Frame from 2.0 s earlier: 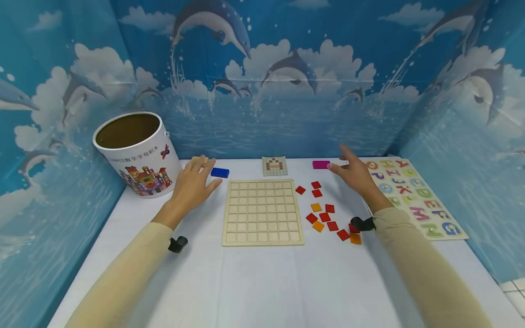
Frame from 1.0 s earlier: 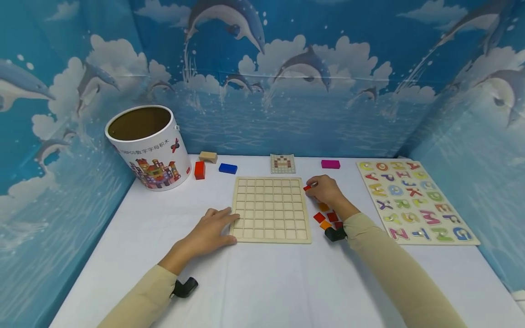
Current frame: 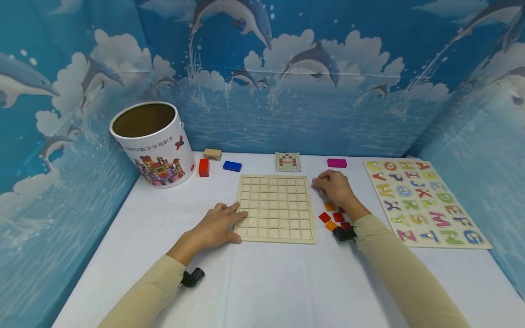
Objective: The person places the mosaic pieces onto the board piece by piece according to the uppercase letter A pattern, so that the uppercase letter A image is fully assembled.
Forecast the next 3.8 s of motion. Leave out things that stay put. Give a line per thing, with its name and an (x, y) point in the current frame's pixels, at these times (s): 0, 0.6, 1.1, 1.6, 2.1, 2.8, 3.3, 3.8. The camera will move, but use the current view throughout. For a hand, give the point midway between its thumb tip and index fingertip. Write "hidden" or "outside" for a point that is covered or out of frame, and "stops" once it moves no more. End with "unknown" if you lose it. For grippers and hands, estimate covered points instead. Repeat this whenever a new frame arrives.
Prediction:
red square mosaic tile: (299, 182) (280, 179) (273, 180) stops
red square mosaic tile: (330, 184) (330, 184) (330, 184) (330, 184) (328, 182) (332, 174) (293, 177) (282, 187)
right hand: (323, 180) (288, 177) (280, 180) (326, 169) (336, 182) (336, 174) (301, 176) (289, 187)

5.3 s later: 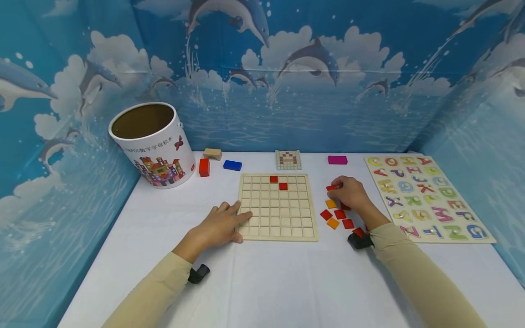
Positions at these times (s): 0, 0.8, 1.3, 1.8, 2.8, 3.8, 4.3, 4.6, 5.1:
red square mosaic tile: (332, 188) (322, 181) (295, 192) stops
red square mosaic tile: (345, 207) (345, 207) (345, 207) (345, 207) (345, 207) (342, 192) (314, 195) (303, 198) (294, 202)
right hand: (338, 190) (329, 182) (304, 192) (303, 193) (350, 205) (346, 192) (321, 192) (311, 197) (303, 203)

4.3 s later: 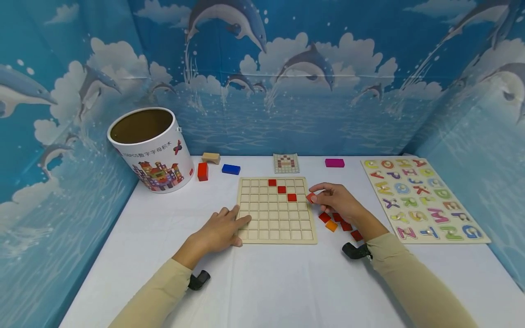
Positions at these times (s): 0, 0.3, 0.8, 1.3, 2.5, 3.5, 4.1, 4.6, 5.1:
red square mosaic tile: (312, 197) (301, 200) (293, 204) stops
red square mosaic tile: (369, 228) (369, 228) (369, 228) hidden (366, 227) (364, 223) (340, 208) (297, 214) (294, 215)
right hand: (318, 194) (309, 199) (301, 205) (315, 199) (373, 229) (368, 225) (347, 206) (306, 215) (310, 208)

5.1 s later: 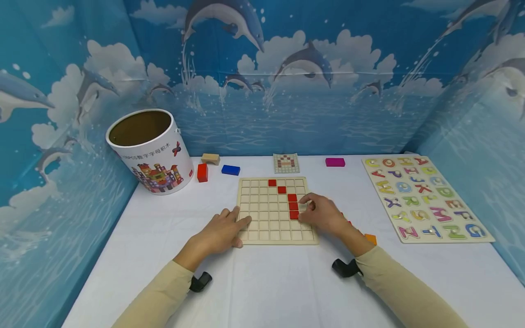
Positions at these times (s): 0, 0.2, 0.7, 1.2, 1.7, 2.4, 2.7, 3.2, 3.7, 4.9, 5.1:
red square mosaic tile: (339, 216) (339, 216) (339, 216) (341, 215) (337, 197) (267, 184) (263, 189) stops
right hand: (310, 208) (337, 196) (346, 214) (346, 215) (342, 194) (274, 184) (271, 189) (273, 188) (314, 180) (331, 194) (336, 206)

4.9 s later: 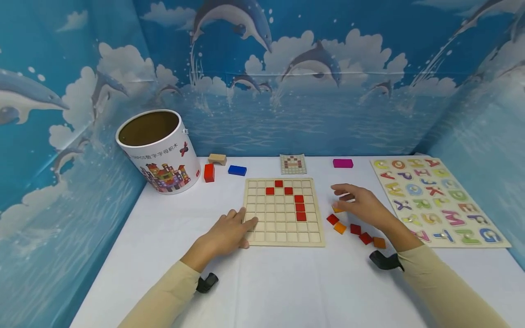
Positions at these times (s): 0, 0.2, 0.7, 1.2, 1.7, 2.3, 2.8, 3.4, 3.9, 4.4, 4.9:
red square mosaic tile: (332, 220) (332, 220) (331, 219) (333, 217) (319, 192) (265, 194) (261, 198) stops
right hand: (339, 196) (344, 208) (336, 219) (335, 217) (323, 193) (271, 195) (267, 200) (307, 186) (364, 209) (360, 225) (362, 229)

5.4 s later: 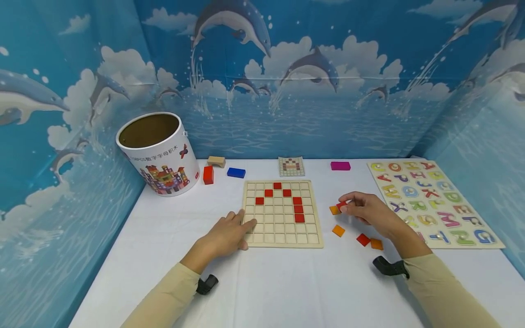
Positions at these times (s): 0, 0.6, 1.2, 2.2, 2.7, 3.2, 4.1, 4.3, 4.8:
red square mosaic tile: (341, 206) (272, 204) (258, 208) stops
red square mosaic tile: (363, 240) (363, 240) (363, 240) (361, 238) (363, 239) (365, 237) (312, 207) (289, 210) (261, 216)
right hand: (347, 205) (281, 204) (269, 209) (365, 231) (369, 240) (367, 237) (319, 205) (297, 210) (270, 216)

